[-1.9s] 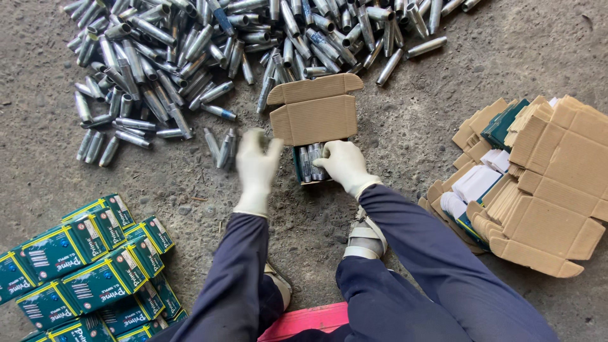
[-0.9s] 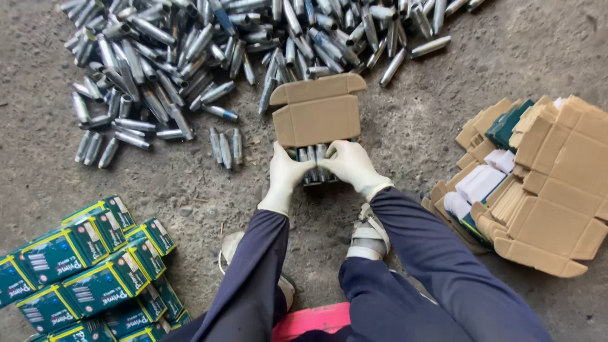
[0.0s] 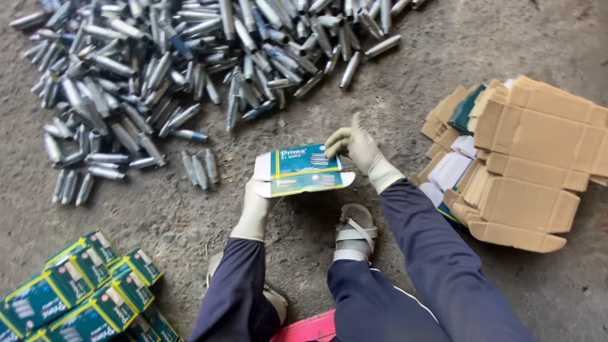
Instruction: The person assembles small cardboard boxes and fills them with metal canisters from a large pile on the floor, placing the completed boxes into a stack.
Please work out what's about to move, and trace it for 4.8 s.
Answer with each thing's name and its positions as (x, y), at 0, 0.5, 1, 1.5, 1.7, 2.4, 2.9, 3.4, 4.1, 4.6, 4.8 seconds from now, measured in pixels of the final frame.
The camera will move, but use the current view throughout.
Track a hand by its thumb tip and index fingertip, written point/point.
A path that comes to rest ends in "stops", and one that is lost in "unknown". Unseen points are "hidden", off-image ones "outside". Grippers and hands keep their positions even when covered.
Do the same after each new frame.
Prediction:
green Prime box filled with metal canisters: (304, 172) (342, 142) (345, 143) (345, 143) (345, 143) (343, 146) (353, 146) (365, 149) (365, 145) (363, 147) (364, 151)
left hand: (286, 178)/(281, 172) (317, 140)/(301, 108) (332, 168)/(300, 150) (331, 170)/(302, 159) (324, 173)/(302, 167) (370, 181)/(354, 180) (347, 161)/(338, 165) (356, 159)/(328, 138) (344, 143)/(338, 129) (346, 137)/(337, 132) (350, 142)/(337, 129)
right hand: (345, 120)/(326, 136) (346, 146)/(380, 104) (375, 326)/(383, 318) (393, 325)/(402, 316) (405, 305)/(415, 295) (341, 138)/(331, 90) (359, 138)/(380, 124) (370, 150)/(399, 148) (392, 144)/(396, 145) (385, 139)/(392, 137) (384, 151)/(398, 133)

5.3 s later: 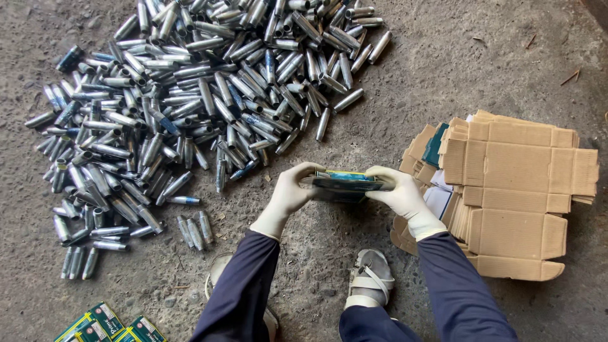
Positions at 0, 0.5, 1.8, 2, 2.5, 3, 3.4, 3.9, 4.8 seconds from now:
left hand: (327, 189)/(322, 166) (323, 193)/(327, 182) (315, 173)/(305, 164) (313, 175)/(308, 162) (310, 185)/(310, 162) (307, 187)/(312, 167) (307, 187)/(311, 168) (309, 181)/(312, 162) (311, 169)/(313, 162)
right hand: (361, 193)/(367, 172) (361, 194)/(361, 182) (362, 176)/(371, 171) (363, 174)/(371, 166) (366, 185)/(368, 166) (372, 184)/(366, 169) (372, 186)/(365, 170) (372, 183)/(374, 166) (368, 166)/(370, 165)

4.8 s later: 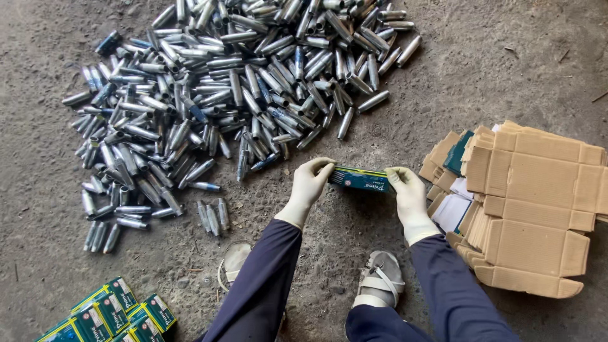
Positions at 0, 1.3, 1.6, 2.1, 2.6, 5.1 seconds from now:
green Prime box filled with metal canisters: (360, 181) (360, 181) (361, 182) (369, 181) (269, 199) hidden
foldable cardboard box, green outside and brown inside: (539, 207) (539, 207) (539, 207) (539, 207) (539, 207) (563, 208)
left hand: (333, 166)/(335, 160) (343, 191)/(341, 162) (343, 192)/(344, 165) (353, 193)/(368, 164) (255, 203)/(264, 192) (112, 224)/(100, 211)
right hand: (389, 168)/(390, 168) (401, 138)/(401, 117) (345, 155)/(348, 131) (367, 194)/(386, 158) (404, 185)/(415, 165) (491, 188)/(496, 186)

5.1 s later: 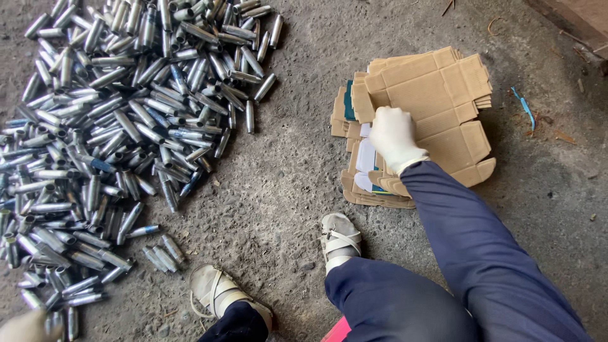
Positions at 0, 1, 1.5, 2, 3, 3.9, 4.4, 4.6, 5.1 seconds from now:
foldable cardboard box, green outside and brown inside: (432, 116) outside (310, 8) (313, 21) (289, 28) (236, 134) (219, 154) (217, 153) (223, 167)
left hand: (53, 313)/(34, 307) (151, 168)/(147, 167) (139, 167)/(138, 167) (144, 165)/(143, 165) (151, 141)/(154, 150) (236, 164)/(242, 157) (196, 180)/(219, 161) (200, 177)/(221, 160) (208, 183)/(230, 166)
right hand: (380, 123)/(384, 120) (347, 26)/(356, 31) (383, 21)/(382, 16) (384, 22)/(382, 15) (364, 14)/(360, 8) (279, 192)/(277, 191) (270, 196)/(265, 178) (266, 174)/(263, 168) (277, 151)/(271, 148)

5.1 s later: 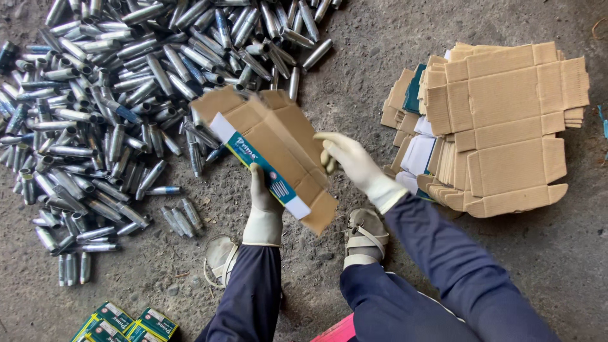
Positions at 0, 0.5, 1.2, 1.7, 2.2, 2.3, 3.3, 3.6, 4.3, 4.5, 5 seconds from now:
foldable cardboard box, green outside and brown inside: (271, 152) (271, 135) (268, 134) (257, 132) (276, 134) (294, 137) (293, 148) (298, 146) (316, 138) (318, 137) (303, 134)
left hand: (246, 162)/(270, 145) (246, 163)/(273, 139) (276, 164)/(276, 161) (273, 162)/(273, 169) (298, 176)/(294, 162) (304, 182)/(305, 168) (265, 173)/(271, 156) (281, 168)/(270, 125) (323, 200)/(284, 113) (316, 207)/(289, 117) (289, 149)/(230, 129)
right hand: (329, 140)/(320, 134) (306, 177)/(320, 176) (329, 154)/(337, 154) (346, 137)/(348, 144) (323, 160)/(317, 163) (311, 166)/(312, 172) (304, 169)/(302, 166) (301, 159)/(304, 158) (318, 143)/(322, 140) (322, 137)/(327, 133) (336, 141)/(342, 127)

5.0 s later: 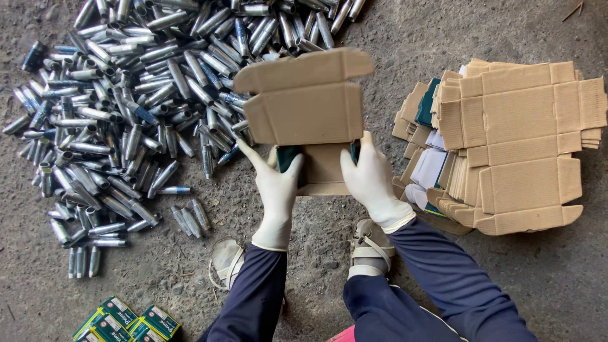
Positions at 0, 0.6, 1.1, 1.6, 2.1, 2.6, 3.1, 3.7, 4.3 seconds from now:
foldable cardboard box, green outside and brown inside: (315, 144) (311, 157) (316, 156) (323, 152) (328, 151) (334, 149) (332, 141) (328, 140) (328, 140)
left hand: (301, 158)/(244, 136) (290, 172)/(289, 166) (298, 171)/(285, 154) (311, 202)/(293, 149) (307, 192)/(293, 146) (313, 187)/(298, 155) (264, 155)/(240, 153) (232, 128)/(183, 127) (222, 137)/(192, 127)
right hand: (347, 153)/(354, 139) (344, 162)/(347, 152) (339, 161)/(351, 153) (335, 177)/(349, 133) (330, 197)/(356, 147) (337, 168)/(362, 167) (332, 166)/(350, 157) (331, 178)/(335, 166) (329, 183)/(328, 171)

